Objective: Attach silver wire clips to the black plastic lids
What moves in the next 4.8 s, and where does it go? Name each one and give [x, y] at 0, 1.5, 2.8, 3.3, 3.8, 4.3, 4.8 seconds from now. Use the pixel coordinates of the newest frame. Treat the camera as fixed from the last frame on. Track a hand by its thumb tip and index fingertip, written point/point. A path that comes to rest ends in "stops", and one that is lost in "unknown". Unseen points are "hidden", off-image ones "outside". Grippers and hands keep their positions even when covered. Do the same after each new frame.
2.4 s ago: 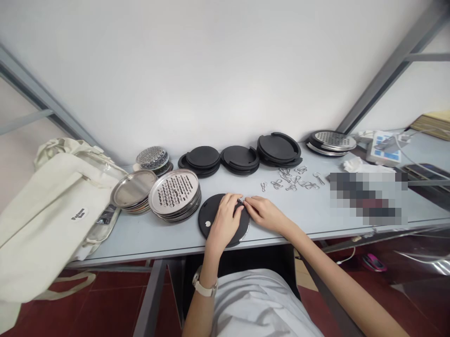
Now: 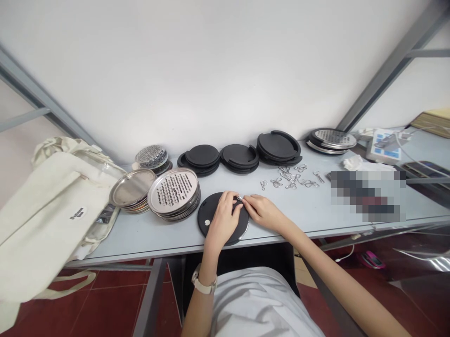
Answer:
silver wire clip: [240, 199] [240, 200] [243, 199] [244, 200] [245, 199] [249, 195] [243, 199]
right hand: [245, 203]/[246, 210] [243, 204]/[247, 210] [245, 205]/[251, 213] [246, 206]/[252, 213] [247, 205]/[252, 212] [250, 197]/[254, 206] [245, 202]/[247, 209]

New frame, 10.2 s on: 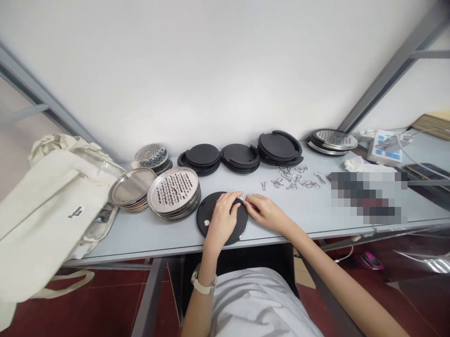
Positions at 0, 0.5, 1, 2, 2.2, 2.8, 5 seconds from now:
left hand: [238, 203]/[246, 195] [237, 203]/[246, 195] [237, 203]/[246, 194] [236, 203]/[246, 194] [235, 203]/[245, 194] [236, 203]/[246, 196] [243, 237]/[248, 232]

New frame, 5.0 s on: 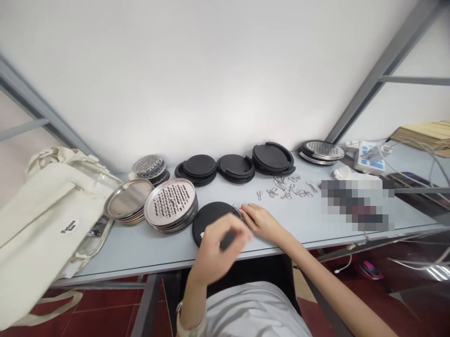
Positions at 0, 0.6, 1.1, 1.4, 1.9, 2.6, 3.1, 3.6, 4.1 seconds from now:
left hand: [240, 249]/[244, 244] [251, 219]/[265, 218] [250, 221]/[268, 216] [250, 221]/[267, 218] [238, 213]/[244, 210] [233, 215]/[239, 204] [233, 215]/[240, 205] stops

